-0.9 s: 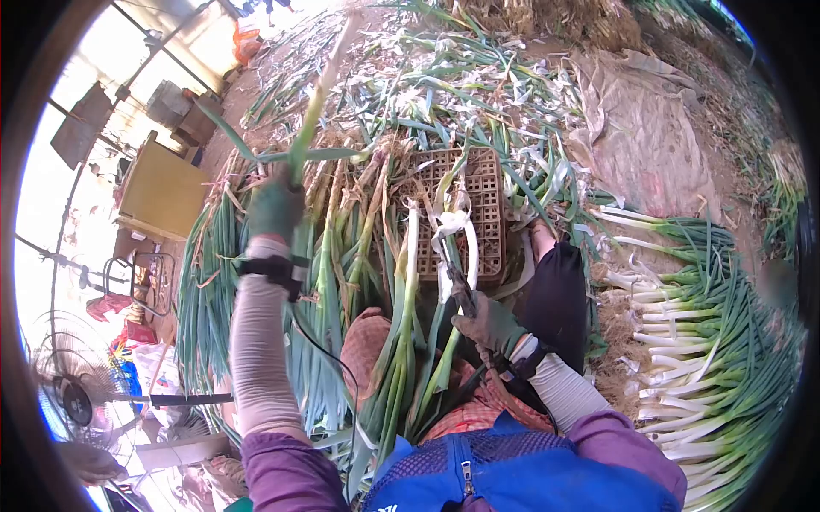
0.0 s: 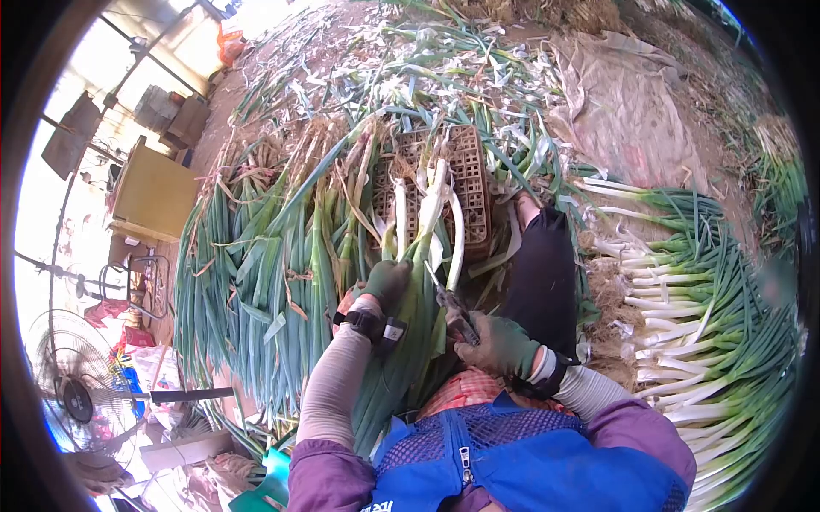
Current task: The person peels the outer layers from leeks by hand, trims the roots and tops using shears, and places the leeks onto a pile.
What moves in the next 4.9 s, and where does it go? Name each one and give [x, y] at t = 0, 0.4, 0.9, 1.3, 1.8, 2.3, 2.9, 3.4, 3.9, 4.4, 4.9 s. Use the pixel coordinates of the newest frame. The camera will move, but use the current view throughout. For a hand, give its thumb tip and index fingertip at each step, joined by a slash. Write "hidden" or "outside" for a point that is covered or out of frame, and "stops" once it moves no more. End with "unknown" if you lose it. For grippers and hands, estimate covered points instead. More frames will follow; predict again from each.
air nozzle gun with hose: [454, 311] [455, 266] [449, 227] [444, 196] [463, 269] [456, 254] [463, 257] [457, 295] [465, 290] [452, 217] [459, 272]
thick leek with green leaves: [316, 247] [316, 247] [316, 247] [316, 247] [316, 247] [320, 247] [343, 245] [410, 246] [424, 249] [426, 258] [418, 259]
left hand: [406, 263]/[404, 278] [410, 269]/[409, 278] [405, 282]/[408, 278] [402, 282]/[407, 279] [410, 274]/[404, 272] [331, 260]/[307, 251] [351, 259]/[338, 249] [412, 264]/[403, 260] [425, 265]/[417, 255] [426, 274]/[416, 256] [421, 275]/[418, 277]
right hand: [460, 346]/[476, 326] [453, 294]/[470, 288] [446, 248]/[464, 256] [441, 229]/[452, 227] [460, 283]/[468, 291] [454, 276]/[458, 278] [457, 277]/[465, 279] [458, 328]/[467, 315] [471, 326]/[477, 306] [449, 236]/[464, 239] [458, 302]/[478, 288]

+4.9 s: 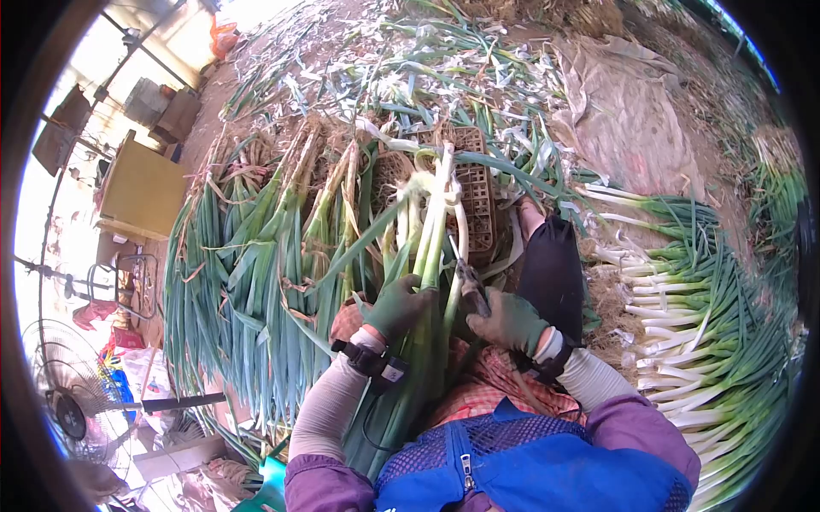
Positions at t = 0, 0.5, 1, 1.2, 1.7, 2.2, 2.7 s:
air nozzle gun with hose: [471, 287] [458, 232] [457, 213] [457, 214] [451, 209] [451, 218] [474, 237]
left hand: [432, 290]/[427, 290] [435, 296]/[419, 291] [443, 300]/[425, 298] [438, 299]/[434, 302] [410, 314]/[419, 298] [416, 304]/[423, 309] [345, 249]/[331, 231]
right hand: [471, 319]/[490, 302] [457, 254]/[476, 252] [455, 237]/[472, 234] [455, 232]/[476, 229] [451, 228]/[469, 227] [457, 235]/[473, 238] [466, 252]/[481, 252]

